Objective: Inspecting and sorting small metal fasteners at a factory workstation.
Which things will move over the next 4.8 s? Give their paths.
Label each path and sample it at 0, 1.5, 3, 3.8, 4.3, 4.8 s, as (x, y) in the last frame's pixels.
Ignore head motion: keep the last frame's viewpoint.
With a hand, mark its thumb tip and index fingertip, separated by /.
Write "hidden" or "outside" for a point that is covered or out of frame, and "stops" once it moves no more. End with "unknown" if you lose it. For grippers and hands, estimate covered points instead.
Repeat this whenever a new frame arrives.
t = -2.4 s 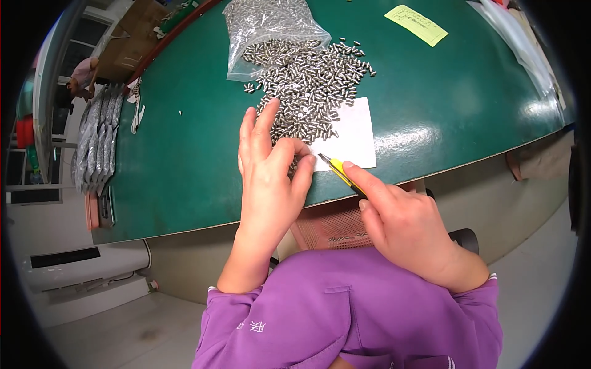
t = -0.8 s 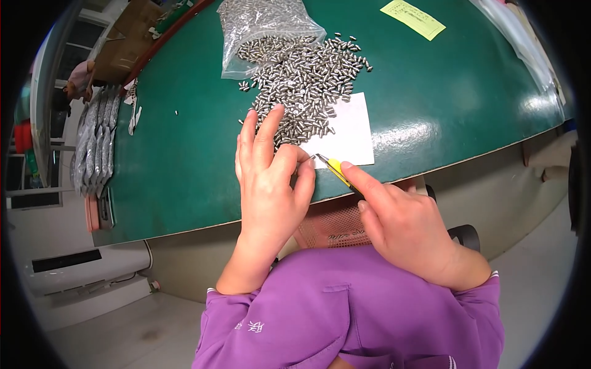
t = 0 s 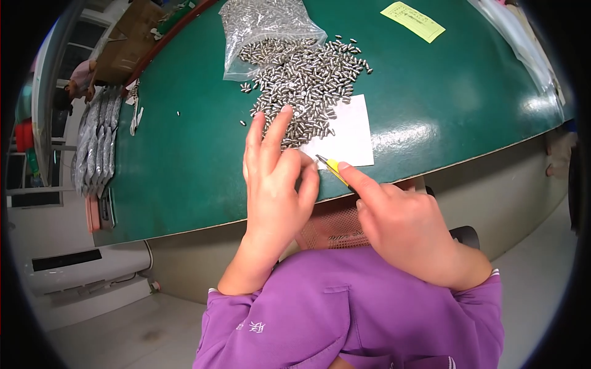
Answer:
yellow utility knife: (342, 173) (339, 172) (349, 172) (325, 148) (345, 155) (418, 76)
small metal fastener: hidden (309, 156) (289, 167) (311, 188) (325, 204) hidden
left hand: (310, 168)/(306, 167) (301, 160)/(298, 158) (290, 169)/(288, 166) (309, 188)/(306, 185) (320, 208)/(316, 200) (276, 171)/(273, 163)
right hand: (371, 206)/(345, 169) (369, 206)/(345, 167) (368, 200)/(355, 159) (314, 187)/(314, 173) (337, 186)/(335, 166) (402, 98)/(406, 81)

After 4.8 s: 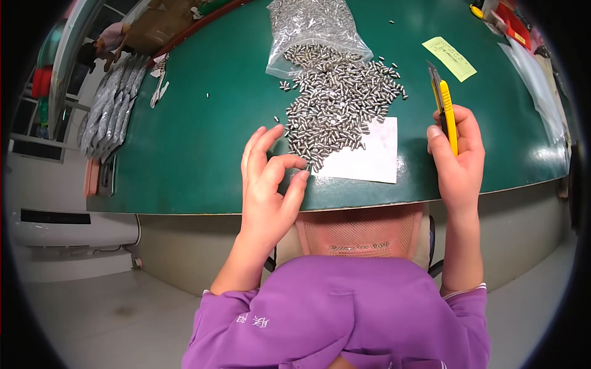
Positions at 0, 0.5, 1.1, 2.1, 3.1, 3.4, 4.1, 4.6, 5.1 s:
yellow utility knife: (446, 111) (437, 117) (432, 117) (434, 120) (360, 192) (356, 191) (349, 191) (346, 185) (358, 189)
small metal fastener: hidden hidden hidden (289, 152) (318, 165) (325, 168) (328, 173) (329, 173) hidden
left hand: (297, 172)/(297, 164) (306, 166)/(304, 160) (299, 161)/(299, 158) (285, 154)/(277, 147) (328, 179)/(328, 173) (316, 173)/(317, 166) (319, 175)/(317, 174) (320, 176)/(318, 174) (315, 174)/(314, 162)
right hand: (428, 128)/(435, 113) (422, 134)/(428, 118) (419, 134)/(427, 118) (421, 136)/(428, 121) (382, 227)/(365, 186) (381, 226)/(363, 185) (371, 228)/(354, 185) (376, 222)/(354, 181) (381, 222)/(364, 181)

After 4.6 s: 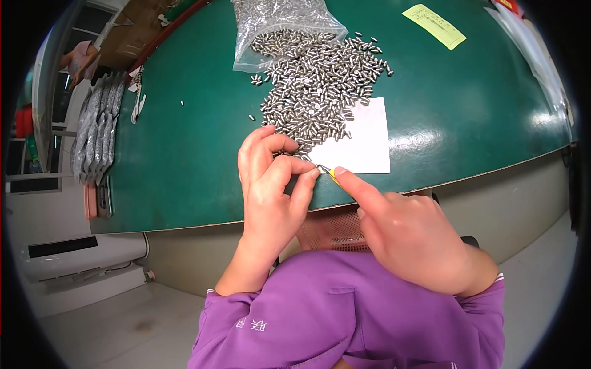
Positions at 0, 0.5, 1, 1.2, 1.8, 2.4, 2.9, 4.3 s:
yellow utility knife: (337, 180) (351, 182) (349, 184) (364, 181) (316, 129) (318, 130) (368, 188) (348, 182)
small metal fastener: hidden hidden (311, 164) (311, 166) (296, 168) (298, 173) (321, 163) hidden
left hand: (309, 172)/(305, 170) (303, 170)/(299, 159) (303, 165)/(299, 163) (305, 167)/(300, 165) (293, 172)/(291, 169) (292, 175)/(293, 170) (311, 165)/(308, 164) (322, 190)/(312, 181)
right hand: (375, 216)/(345, 174) (380, 215)/(356, 174) (370, 217)/(354, 171) (365, 211)/(362, 158) (302, 166)/(301, 144) (309, 164)/(303, 143) (384, 219)/(374, 176) (371, 221)/(353, 175)

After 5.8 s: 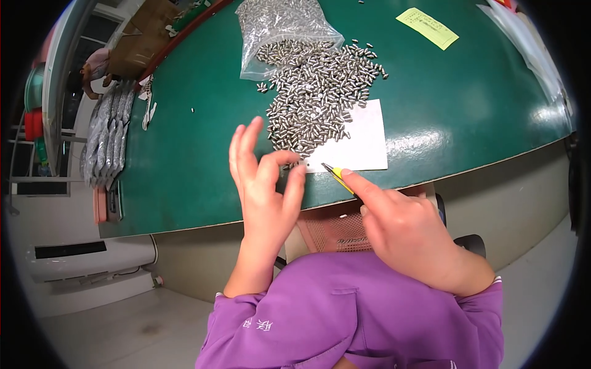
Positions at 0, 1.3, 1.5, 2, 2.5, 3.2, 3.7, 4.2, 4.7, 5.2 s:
yellow utility knife: (344, 181) (330, 159) (328, 166) (339, 179) (334, 178) (338, 180) (333, 175) (332, 172) (345, 177) (343, 177)
small metal fastener: (302, 162) (313, 170) (313, 169) (314, 168) (315, 167) hidden hidden hidden hidden hidden
small metal fastener: hidden hidden hidden hidden hidden (307, 159) (314, 164) (318, 168) hidden hidden
left hand: (303, 170)/(295, 163) (307, 173)/(301, 169) (306, 172)/(301, 168) (307, 171)/(302, 169) (306, 170)/(302, 170) (304, 166)/(297, 162) (306, 168)/(301, 165) (311, 174)/(306, 172) (305, 162)/(304, 156) (308, 166)/(299, 164)
right hand: (371, 215)/(351, 176) (366, 199)/(339, 163) (366, 204)/(340, 169) (369, 217)/(347, 176) (362, 221)/(341, 177) (367, 214)/(344, 176) (365, 215)/(340, 175) (366, 213)/(340, 175) (371, 214)/(351, 172) (372, 213)/(349, 172)

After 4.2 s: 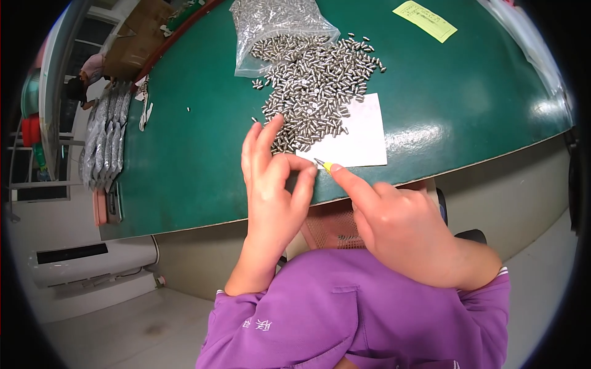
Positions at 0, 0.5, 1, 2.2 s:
yellow utility knife: (330, 169) (343, 174) (341, 174) (331, 171)
small metal fastener: hidden (312, 155) (308, 159) (320, 172)
left hand: (308, 172)/(304, 169) (302, 159)/(301, 153) (305, 164)/(296, 162) (311, 176)/(307, 172)

